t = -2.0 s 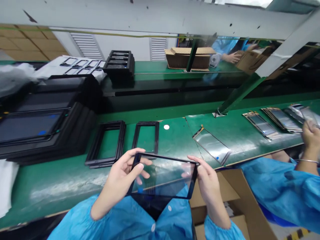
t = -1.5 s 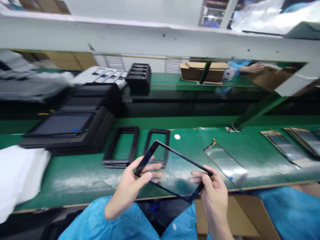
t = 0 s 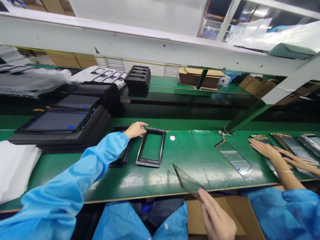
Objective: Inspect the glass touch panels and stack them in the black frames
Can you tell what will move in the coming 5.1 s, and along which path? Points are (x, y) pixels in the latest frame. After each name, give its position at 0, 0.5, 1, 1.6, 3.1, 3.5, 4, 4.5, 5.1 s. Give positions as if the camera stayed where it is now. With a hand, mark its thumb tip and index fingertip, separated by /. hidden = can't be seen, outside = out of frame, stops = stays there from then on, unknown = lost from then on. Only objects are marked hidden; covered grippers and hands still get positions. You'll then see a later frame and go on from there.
glass touch panel: (193, 185) (171, 185) (170, 187) (171, 189) (166, 196) (165, 201) (164, 185) (165, 188) (155, 195)
black plastic frame: (151, 146) (161, 166) (160, 170) (160, 170) (166, 197) (165, 202) (164, 186) (164, 190) (155, 196)
left hand: (150, 130)/(149, 127) (150, 156)/(153, 146) (150, 161)/(154, 150) (151, 161)/(155, 151) (154, 174)/(157, 163) (162, 185)/(174, 169) (151, 167)/(147, 158) (153, 170)/(157, 157) (167, 180)/(178, 178)
right hand: (202, 200)/(199, 192) (178, 178)/(185, 165) (178, 181)/(184, 166) (179, 180)/(185, 166) (188, 170)/(185, 167) (172, 177)/(170, 173) (197, 173)/(190, 181) (190, 179)/(188, 177) (178, 180)/(174, 169)

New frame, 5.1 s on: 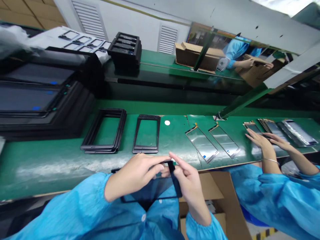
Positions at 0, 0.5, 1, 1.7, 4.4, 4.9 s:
glass touch panel: (150, 183) (158, 185) (158, 178) (157, 176) (10, 110) hidden
black plastic frame: (150, 183) (158, 185) (158, 178) (157, 176) (10, 110) hidden
glass touch panel: (202, 144) (202, 144) (202, 144) (202, 144) (202, 144) (190, 152)
left hand: (163, 167)/(174, 164) (159, 161)/(162, 158) (150, 163)/(153, 154) (153, 161)/(161, 157) outside (100, 87)/(95, 77)
right hand: (175, 166)/(169, 155) (188, 158)/(180, 164) (188, 158)/(180, 154) (181, 164)/(180, 160) unknown

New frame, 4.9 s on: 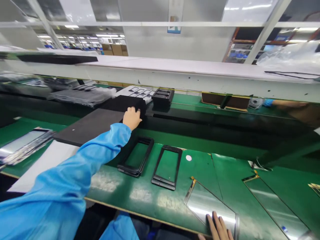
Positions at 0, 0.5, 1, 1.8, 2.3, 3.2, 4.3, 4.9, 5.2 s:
black foam sheet: (100, 120) (136, 127) stops
glass touch panel: (214, 201) (199, 207) (185, 212) (180, 208) (179, 206) (177, 222) (175, 211) (175, 216) (174, 225)
black plastic frame: (167, 167) (168, 166) (173, 183) (179, 206) (180, 205) (177, 223) (175, 213) (175, 218) (175, 228)
left hand: (145, 121)/(143, 115) (170, 146)/(169, 143) (164, 170)/(169, 161) (167, 179)/(170, 166) (168, 178)/(170, 166) (166, 191)/(170, 181) (160, 184)/(158, 175) (159, 184)/(161, 173) (174, 199)/(179, 197)

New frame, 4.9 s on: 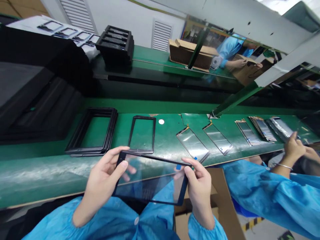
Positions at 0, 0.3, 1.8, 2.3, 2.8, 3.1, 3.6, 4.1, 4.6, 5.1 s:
glass touch panel: (151, 179) (153, 186) (154, 189) (154, 174) (162, 164) (164, 158) (166, 160) (168, 157) (169, 157) (166, 159)
black plastic frame: (151, 179) (153, 186) (154, 189) (154, 174) (162, 164) (164, 158) (166, 160) (168, 157) (169, 157) (166, 159)
left hand: (128, 158)/(128, 146) (148, 166)/(154, 162) (150, 180)/(158, 156) (136, 159)/(135, 148) (150, 158)/(152, 156) (151, 162)/(155, 152) (151, 173)/(156, 155) (151, 183)/(157, 152) (149, 184)/(157, 152) (151, 178)/(156, 146)
right hand: (185, 164)/(180, 159) (180, 167)/(176, 165) (162, 165)/(157, 169) (184, 163)/(181, 157) (191, 160)/(185, 145) (170, 158)/(180, 144) (173, 160)/(184, 145) (173, 158)/(185, 145) (174, 157)/(185, 145) (171, 159)/(182, 146)

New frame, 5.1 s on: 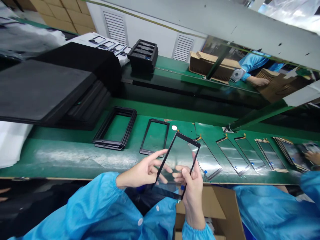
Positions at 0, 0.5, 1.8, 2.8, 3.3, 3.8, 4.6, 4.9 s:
glass touch panel: (176, 165) (167, 172) (174, 170) (155, 187) (42, 93) (19, 88) stops
black plastic frame: (176, 165) (167, 172) (174, 170) (155, 187) (42, 93) (19, 88) stops
glass touch panel: (207, 159) (207, 159) (207, 159) (207, 159) (207, 159) (207, 159) (191, 176) (180, 188)
black plastic frame: (155, 137) (155, 137) (155, 137) (155, 137) (155, 137) (155, 137) (160, 148) (163, 159)
left hand: (161, 180)/(168, 151) (162, 153)/(165, 139) (152, 155)/(157, 145) (150, 160)/(156, 160) outside outside (154, 129)/(156, 121) (154, 150)/(159, 139)
right hand: (182, 166)/(193, 155) (174, 170)/(184, 157) (173, 178)/(176, 169) (181, 164)/(178, 158) (190, 162)/(189, 154) (199, 163)/(199, 157) unknown

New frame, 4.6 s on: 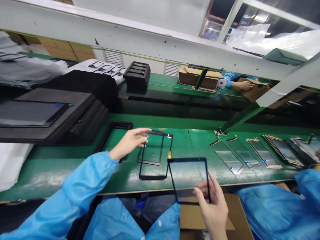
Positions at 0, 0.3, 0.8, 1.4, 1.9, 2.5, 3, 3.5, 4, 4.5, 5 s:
glass touch panel: (180, 175) (171, 183) (170, 184) (164, 179) (161, 176) (163, 188) (157, 180) (160, 177) (156, 183) (151, 184) (157, 186)
black plastic frame: (156, 155) (157, 164) (159, 167) (164, 178) (161, 176) (162, 190) (157, 181) (159, 179) (157, 185) (152, 186) (157, 189)
left hand: (148, 138)/(151, 131) (148, 156)/(153, 146) (150, 157)/(153, 146) (151, 159)/(153, 147) (152, 159)/(154, 148) (150, 170)/(153, 160) (149, 165)/(149, 157) (144, 164)/(140, 157) (152, 168)/(158, 162) (160, 172)/(168, 168) (155, 169)/(158, 166)

